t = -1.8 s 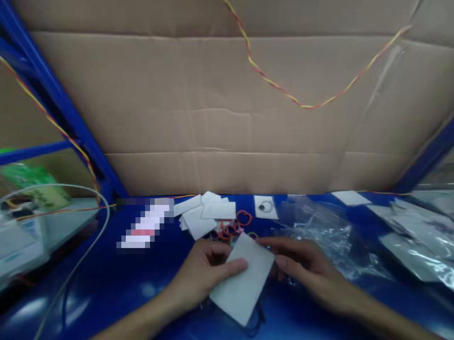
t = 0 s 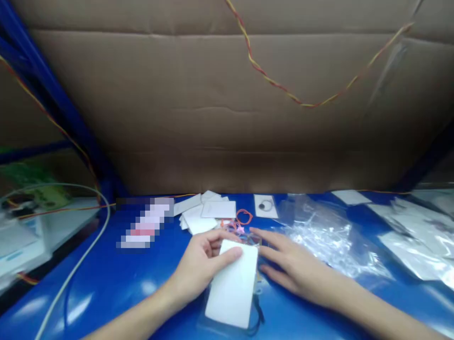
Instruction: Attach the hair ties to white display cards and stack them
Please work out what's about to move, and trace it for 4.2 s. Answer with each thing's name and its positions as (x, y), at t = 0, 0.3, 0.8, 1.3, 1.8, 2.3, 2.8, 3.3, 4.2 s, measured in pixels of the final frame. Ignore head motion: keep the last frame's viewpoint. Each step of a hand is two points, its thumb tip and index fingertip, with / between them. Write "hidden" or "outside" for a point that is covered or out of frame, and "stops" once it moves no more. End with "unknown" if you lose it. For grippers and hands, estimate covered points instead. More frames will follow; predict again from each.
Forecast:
white display card: (233, 283) (232, 283) (232, 282) (233, 296) (233, 301) (233, 304) (232, 306) (232, 306) (231, 291)
clear plastic sleeve: (232, 285) (232, 285) (232, 284) (232, 296) (232, 301) (233, 304) (232, 306) (232, 306) (230, 293)
left hand: (246, 250)/(239, 244) (246, 249)/(240, 244) (245, 248)/(238, 243) (252, 262)/(246, 257) (254, 270)/(248, 264) (253, 273)/(250, 268) (254, 275)/(251, 270) (254, 273)/(251, 269) (247, 256)/(245, 251)
right hand: (264, 268)/(247, 251) (262, 263)/(247, 261) (263, 260)/(252, 259) (266, 242)/(263, 248) (268, 232)/(273, 246) (265, 239)/(264, 247) (262, 250)/(262, 260) (264, 246)/(266, 259) (269, 244)/(267, 246)

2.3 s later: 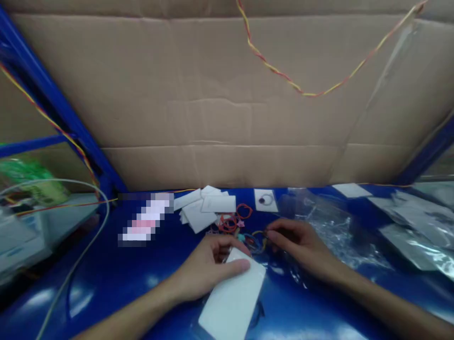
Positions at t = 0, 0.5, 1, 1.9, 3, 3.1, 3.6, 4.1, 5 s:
white display card: (233, 296) (233, 298) (233, 298) (231, 283) (239, 300) stops
clear plastic sleeve: (233, 296) (233, 298) (233, 298) (230, 285) (239, 298) stops
brown hair tie with red charm: (271, 240) (266, 250) (269, 248) (271, 240) (264, 246) (263, 246) (258, 248) (265, 254) (259, 257)
left hand: (253, 265)/(250, 261) (254, 267)/(251, 263) (254, 266)/(251, 262) (247, 250)/(245, 245) (257, 268)/(246, 263) (256, 268)/(248, 263) (257, 266)/(246, 263) (259, 267)/(249, 267) (257, 272)/(249, 268)
right hand: (265, 232)/(264, 241) (263, 243)/(262, 253) (264, 239)/(266, 252) (269, 237)/(268, 239) (266, 235)/(263, 239) (267, 240)/(263, 241) (265, 255)/(254, 248) (265, 264)/(271, 261) (266, 278)/(257, 269)

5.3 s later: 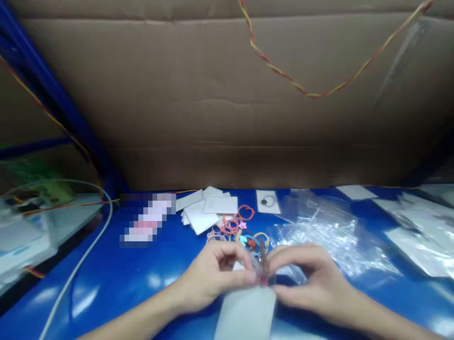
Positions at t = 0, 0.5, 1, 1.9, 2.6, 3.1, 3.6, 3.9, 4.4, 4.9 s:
white display card: (246, 310) (253, 314) (254, 319) (262, 315) (257, 317) (256, 314) (261, 316) (261, 310) (254, 305) (251, 308)
clear plastic sleeve: (246, 307) (253, 310) (254, 314) (262, 311) (257, 311) (256, 309) (261, 310) (261, 304) (254, 301) (251, 302)
brown hair tie with red charm: (263, 264) (265, 268) (264, 275) (264, 270) (261, 274) hidden hidden hidden hidden hidden
left hand: (262, 282)/(253, 279) (262, 287)/(254, 283) (262, 299)/(254, 293) (263, 307)/(253, 297) (265, 299)/(253, 292) (264, 295)/(253, 288) (264, 296)/(256, 279) (258, 280)/(251, 271) (254, 266)/(248, 262) (254, 273)/(248, 266)
right hand: (268, 294)/(263, 283) (270, 290)/(265, 286) (270, 294)/(265, 294) (273, 290)/(268, 287) (269, 313)/(260, 303) (269, 316)/(250, 300) (281, 312)/(268, 306) (280, 298)/(270, 302) (271, 282)/(256, 264) (271, 302)/(254, 282)

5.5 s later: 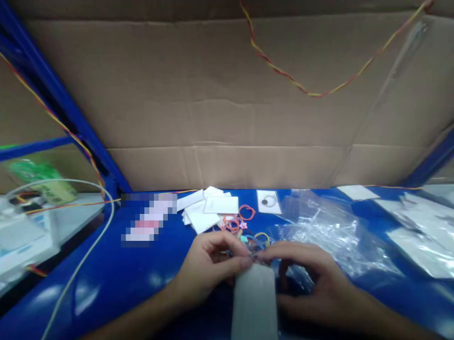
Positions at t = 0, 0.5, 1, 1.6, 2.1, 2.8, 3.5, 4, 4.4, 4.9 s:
white display card: (255, 303) (252, 307) (248, 303) (244, 259) (245, 259) (245, 261) (247, 258) (248, 258) (251, 261) (253, 261)
clear plastic sleeve: (255, 299) (252, 302) (250, 299) (247, 253) (247, 256) (248, 258) (248, 256) (248, 257) (252, 259) (253, 258)
brown hair tie with red charm: hidden hidden hidden (253, 254) (259, 246) (259, 255) (259, 253) (255, 259) (258, 260) (261, 262)
left hand: (255, 262)/(244, 261) (256, 267)/(247, 264) (255, 276)/(253, 225) (251, 267)/(250, 248) (253, 248)/(252, 239) (253, 252)/(259, 246) (251, 247)/(257, 238) (251, 245)/(257, 237) (253, 255)/(262, 249) (251, 247)/(252, 241)
right hand: (270, 299)/(257, 263) (269, 298)/(260, 281) (273, 276)/(273, 271) (278, 265)/(263, 247) (282, 252)/(269, 228) (277, 258)/(261, 252) (280, 247)/(273, 240) (278, 259)/(267, 257) (270, 302)/(250, 276) (273, 255)/(267, 255)

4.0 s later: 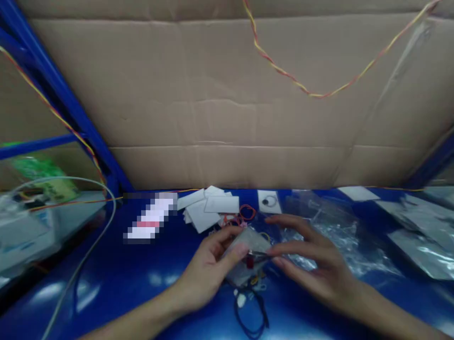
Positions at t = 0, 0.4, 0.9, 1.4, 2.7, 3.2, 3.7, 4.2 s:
white display card: (248, 257) (252, 259) (254, 260) (263, 281) (259, 278) (256, 270) (262, 272) (248, 241)
clear plastic sleeve: (248, 255) (252, 257) (254, 257) (263, 278) (259, 278) (256, 270) (262, 272) (248, 241)
brown hair tie with red charm: (255, 258) (258, 259) (261, 260) (267, 270) (267, 276) (263, 263) (267, 260) (251, 230)
left hand: (251, 244)/(257, 236) (253, 253)/(262, 248) (251, 246)/(252, 240) (251, 245)/(250, 228) (262, 268)/(258, 267) (252, 250)/(255, 259) (248, 246)/(250, 276) (236, 224)/(235, 246)
right hand: (278, 257)/(267, 256) (270, 300)/(250, 274) (273, 254)/(267, 254) (272, 248)/(262, 234) (266, 261)/(261, 266) (269, 251)/(269, 272) (272, 245)/(269, 268) (267, 248)/(264, 221)

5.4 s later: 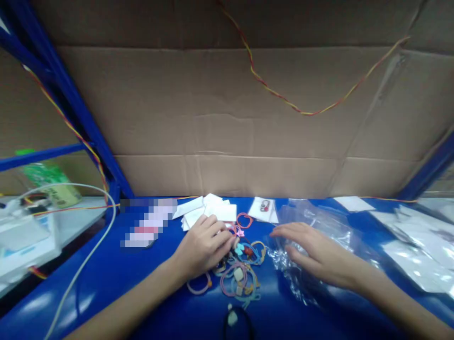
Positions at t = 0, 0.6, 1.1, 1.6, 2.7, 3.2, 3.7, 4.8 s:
clear plastic sleeve: (294, 272) (291, 269) (291, 272) (292, 274) hidden (281, 281) (280, 276) (266, 244)
left hand: (232, 238)/(230, 242) (230, 254)/(237, 252) (231, 253)/(237, 255) (230, 251)/(235, 253) (231, 252)/(238, 254) (256, 323)/(276, 296) (267, 336)/(282, 282) (235, 254)/(242, 231)
right hand: (287, 249)/(271, 239) (300, 267)/(273, 247) (299, 276)/(277, 262) (285, 291)/(283, 265) unknown

